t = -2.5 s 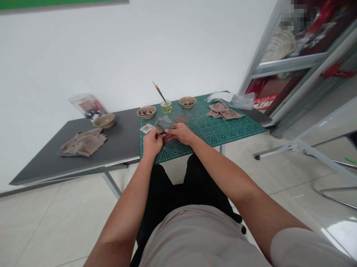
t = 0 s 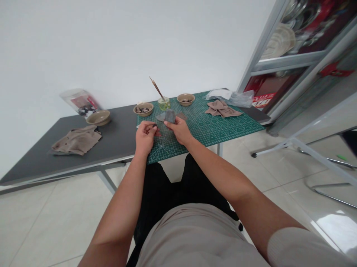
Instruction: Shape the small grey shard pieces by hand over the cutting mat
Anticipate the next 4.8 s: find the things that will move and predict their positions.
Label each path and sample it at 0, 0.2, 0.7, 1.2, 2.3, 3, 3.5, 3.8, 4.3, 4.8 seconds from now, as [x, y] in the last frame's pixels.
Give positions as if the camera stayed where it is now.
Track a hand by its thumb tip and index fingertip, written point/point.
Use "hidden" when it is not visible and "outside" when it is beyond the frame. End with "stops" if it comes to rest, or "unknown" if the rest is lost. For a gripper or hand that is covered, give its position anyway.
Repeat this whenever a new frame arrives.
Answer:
grey sandpaper piece: [170, 116] [172, 119] [168, 120] [168, 123] [167, 124] [167, 123] [169, 122] [171, 118] [169, 122] [164, 123]
small dark elongated shard: [152, 127] [152, 127] [158, 128] [158, 130] [159, 130] [159, 130] [161, 131] [157, 128] [156, 129] [156, 131]
left hand: [157, 128]/[154, 124] [158, 129]/[155, 123] [158, 130]/[159, 130] [158, 132]/[159, 134] [159, 133]/[158, 134] [160, 135]/[159, 134] [159, 134]/[161, 132] [160, 129]/[160, 129] [160, 131]/[158, 126] [158, 132]/[160, 130]
right hand: [164, 122]/[166, 121] [164, 123]/[166, 121] [162, 126]/[163, 126] [160, 128]/[162, 128] [159, 129]/[162, 129] [161, 128]/[163, 130] [161, 127]/[164, 129] [163, 121]/[164, 122] [162, 126]/[164, 124] [158, 130]/[160, 129]

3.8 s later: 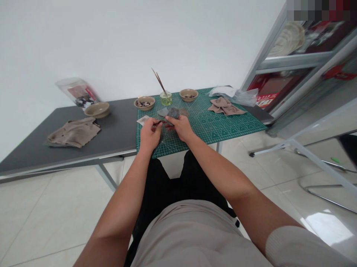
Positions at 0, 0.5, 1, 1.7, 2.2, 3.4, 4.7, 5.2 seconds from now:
grey sandpaper piece: [173, 113] [171, 117] [166, 118] [167, 119] [168, 120] [167, 119] [166, 120] [165, 122]
small dark elongated shard: [158, 123] [157, 124] [157, 126] [158, 128] [158, 128] [159, 127] [159, 129] [157, 130]
left hand: [161, 125]/[161, 124] [161, 126]/[160, 121] [159, 127]/[161, 126] [160, 128]/[162, 128] [160, 129]/[163, 128] [161, 129]/[160, 128] [161, 130]/[163, 129] [160, 132]/[163, 130]
right hand: [165, 116]/[165, 117] [164, 121]/[165, 119] [160, 125]/[162, 124] [162, 126]/[163, 126] [162, 126]/[163, 126] [162, 126]/[164, 127] stops

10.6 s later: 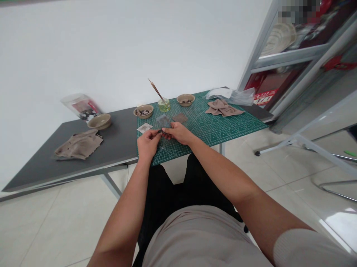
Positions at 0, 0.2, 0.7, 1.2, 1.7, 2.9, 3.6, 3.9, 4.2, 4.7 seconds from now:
right hand: [160, 130]/[163, 132] [160, 129]/[163, 132] [163, 125]/[164, 125] [161, 131]/[163, 129] [159, 133]/[162, 134] [160, 135]/[162, 129] [161, 135]/[164, 126] [160, 137]/[164, 127] [161, 136]/[165, 127] [161, 135]/[161, 133]

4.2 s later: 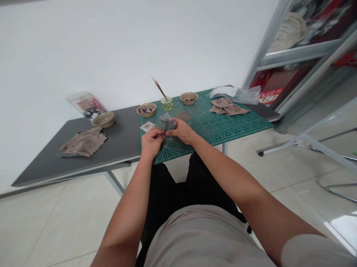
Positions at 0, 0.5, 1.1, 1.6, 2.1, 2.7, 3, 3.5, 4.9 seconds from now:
grey sandpaper piece: [170, 126] [170, 126] [171, 125] [171, 126] [170, 126] [176, 121] [173, 125] [168, 125] [168, 126]
small dark elongated shard: [161, 134] [160, 133] [160, 134] [161, 135] [161, 134] [156, 131] [153, 129] [153, 129] [159, 133]
left hand: [164, 135]/[165, 135] [164, 135]/[165, 135] [163, 135]/[165, 134] [162, 135]/[164, 134] [163, 136]/[165, 136] [159, 131]/[159, 130] [159, 130]/[158, 125] [160, 129]/[157, 125] [165, 135]/[163, 131]
right hand: [164, 134]/[168, 126] [164, 133]/[164, 132] [164, 133]/[164, 126] [164, 132]/[165, 126] [164, 133]/[166, 126] [168, 124]/[169, 122] [171, 119]/[169, 120] [169, 125]/[174, 124] [163, 129]/[166, 130]

